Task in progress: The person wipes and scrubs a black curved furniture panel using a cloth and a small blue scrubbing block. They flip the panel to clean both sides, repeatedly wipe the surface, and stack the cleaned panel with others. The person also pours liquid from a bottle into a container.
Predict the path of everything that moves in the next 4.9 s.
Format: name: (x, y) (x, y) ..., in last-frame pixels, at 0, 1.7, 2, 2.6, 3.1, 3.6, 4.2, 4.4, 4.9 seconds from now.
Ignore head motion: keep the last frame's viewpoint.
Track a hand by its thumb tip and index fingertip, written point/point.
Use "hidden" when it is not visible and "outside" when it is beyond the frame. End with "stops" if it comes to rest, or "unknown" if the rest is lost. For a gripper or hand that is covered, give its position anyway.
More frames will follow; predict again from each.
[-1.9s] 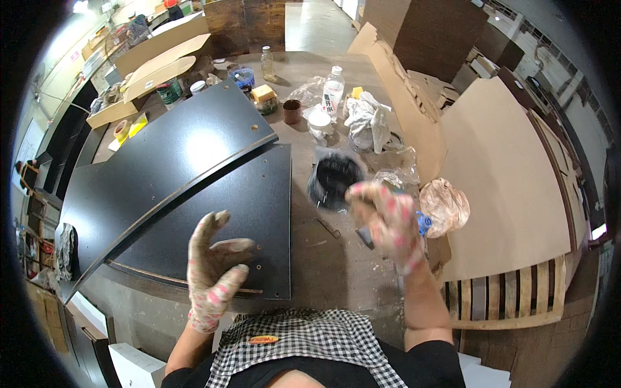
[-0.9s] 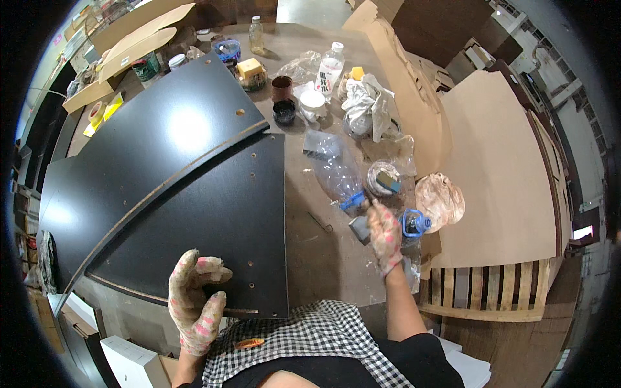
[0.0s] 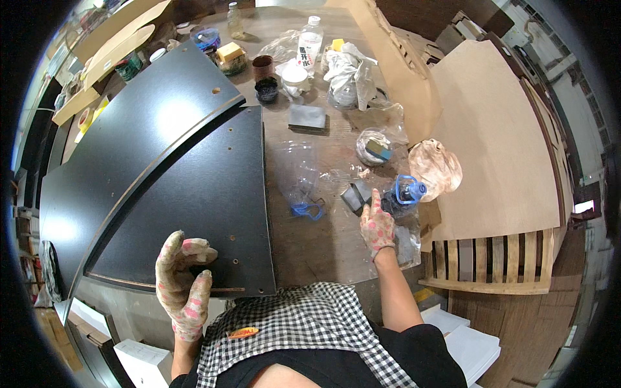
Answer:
clear plastic bottle with blue handle: (299, 179) (268, 70) (272, 75) stops
thin metal scraper blade: hidden (336, 194) (336, 194) (329, 200) (325, 204) (464, 188) (426, 177) (433, 173) (433, 173)
left hand: (207, 276)/(178, 233) (214, 271)/(201, 237) (214, 269)/(200, 242) (206, 261)/(201, 232) (207, 253)/(199, 229) (262, 220)/(286, 178) (417, 148)/(428, 132) (425, 159)/(426, 148) (437, 157)/(428, 160)
right hand: (365, 208)/(379, 188) (293, 40)/(299, 39) (279, 57)/(287, 51) (317, 221)/(316, 205) (319, 209)/(322, 205) (450, 196)/(453, 189) (416, 183)/(412, 184) (427, 179)/(425, 180) (426, 169)/(423, 168)

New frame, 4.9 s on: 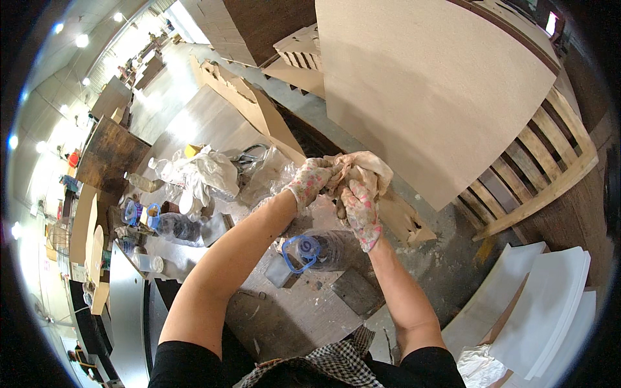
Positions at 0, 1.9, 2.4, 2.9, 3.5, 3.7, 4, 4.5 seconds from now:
thin metal scraper blade: (343, 189) hidden (295, 304) (295, 304) hidden hidden hidden hidden
stained beige rag: (359, 175) (339, 185) stops
right hand: (340, 187)/(336, 189) (264, 335)/(250, 329) outside outside outside outside outside outside

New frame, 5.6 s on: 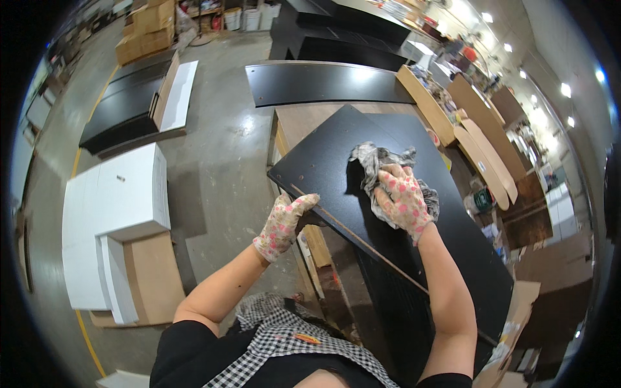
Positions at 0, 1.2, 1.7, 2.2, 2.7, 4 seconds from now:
black curved furniture panel: (398, 209) (411, 239) (413, 240) (415, 233) (414, 229) (426, 235)
grey striped wiping cloth: (386, 179) (350, 138) (350, 141) (351, 144) (362, 152) (299, 153)
left hand: (311, 206)/(312, 198) (324, 233)/(334, 220) (327, 235)/(334, 220) (332, 229)/(335, 210) (331, 224)/(333, 212) (333, 229)/(336, 205)
right hand: (379, 194)/(376, 175) (340, 148)/(332, 138) (340, 151)/(329, 139) (338, 154)/(330, 142) (359, 149)/(358, 150) (288, 186)/(282, 173)

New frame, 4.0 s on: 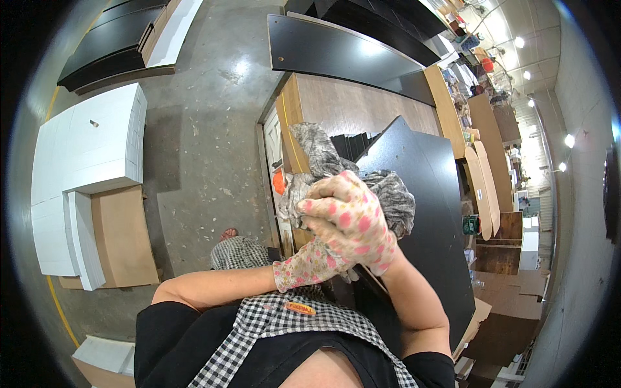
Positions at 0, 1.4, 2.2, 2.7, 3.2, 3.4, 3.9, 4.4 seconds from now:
grey striped wiping cloth: (344, 179) (375, 193) (379, 192) (382, 189) (425, 255) (440, 275) (444, 306) (437, 342)
left hand: (351, 259)/(360, 235) (355, 273)/(362, 247) (357, 269)/(363, 249) (356, 270)/(359, 260) (319, 171)/(326, 171) (342, 151)/(342, 163) (337, 142)/(336, 147) (322, 142)/(322, 151)
right hand: (321, 217)/(319, 204) (353, 227)/(340, 208) (362, 212)/(349, 196) (360, 215)/(351, 199) (403, 251)/(405, 234) (423, 255)/(431, 242) (444, 295)/(444, 284) (446, 329)/(451, 320)

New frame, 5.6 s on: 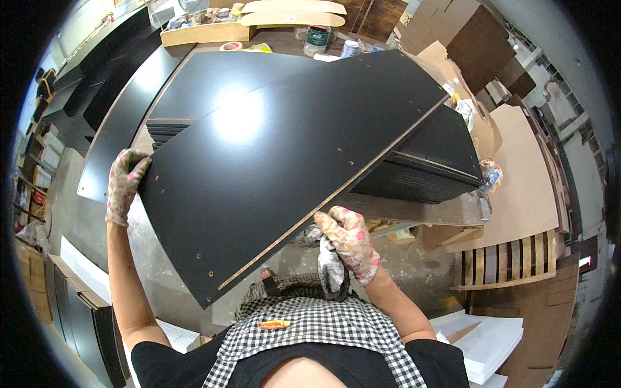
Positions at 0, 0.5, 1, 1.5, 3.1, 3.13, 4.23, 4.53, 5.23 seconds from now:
black curved furniture panel: (291, 150) (309, 170) (367, 153) (379, 149) (366, 164) (365, 164) (380, 150) stops
grey striped wiping cloth: (330, 264) (401, 243) (418, 281) (446, 274) (483, 238) (485, 236) (428, 119) (456, 139) (481, 184)
left hand: (146, 161)/(144, 159) (217, 275)/(206, 261) (418, 292)/(405, 277) (373, 172)/(373, 169) (297, 80)/(296, 66) (300, 81)/(298, 65) (391, 134)/(399, 124) (388, 130)/(399, 124) (385, 131)/(397, 123)
right hand: (316, 214)/(329, 233) (395, 199)/(387, 204) (418, 248)/(413, 243) (459, 236)/(452, 248) (487, 201)/(486, 208) (488, 200)/(487, 206) (407, 128)/(408, 111) (440, 139)/(443, 127) (480, 159)/(477, 165)

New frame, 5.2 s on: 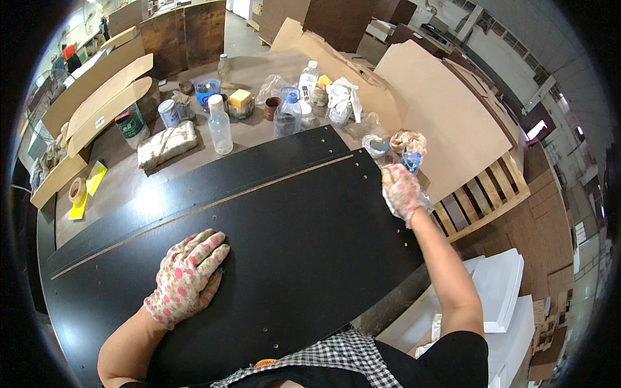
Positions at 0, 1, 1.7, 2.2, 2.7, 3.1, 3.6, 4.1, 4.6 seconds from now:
grey striped wiping cloth: (400, 199) (362, 166) (424, 197) (448, 221) (406, 264) (409, 253) (408, 250) (409, 266) (302, 338)
left hand: (215, 272)/(225, 250) (220, 267)/(229, 245) (213, 260)/(223, 240) (208, 259)/(219, 240) (321, 251)/(342, 222) (360, 222)/(376, 204) (376, 238)/(386, 229) (255, 264)/(248, 226) unknown
right hand: (385, 169)/(385, 173) (328, 161)/(327, 154) (437, 190)/(436, 176) (463, 218)/(463, 205) (401, 237)/(395, 231) (396, 248)/(398, 235) (395, 249)/(399, 237) (418, 231)/(403, 224) (331, 306)/(313, 299)

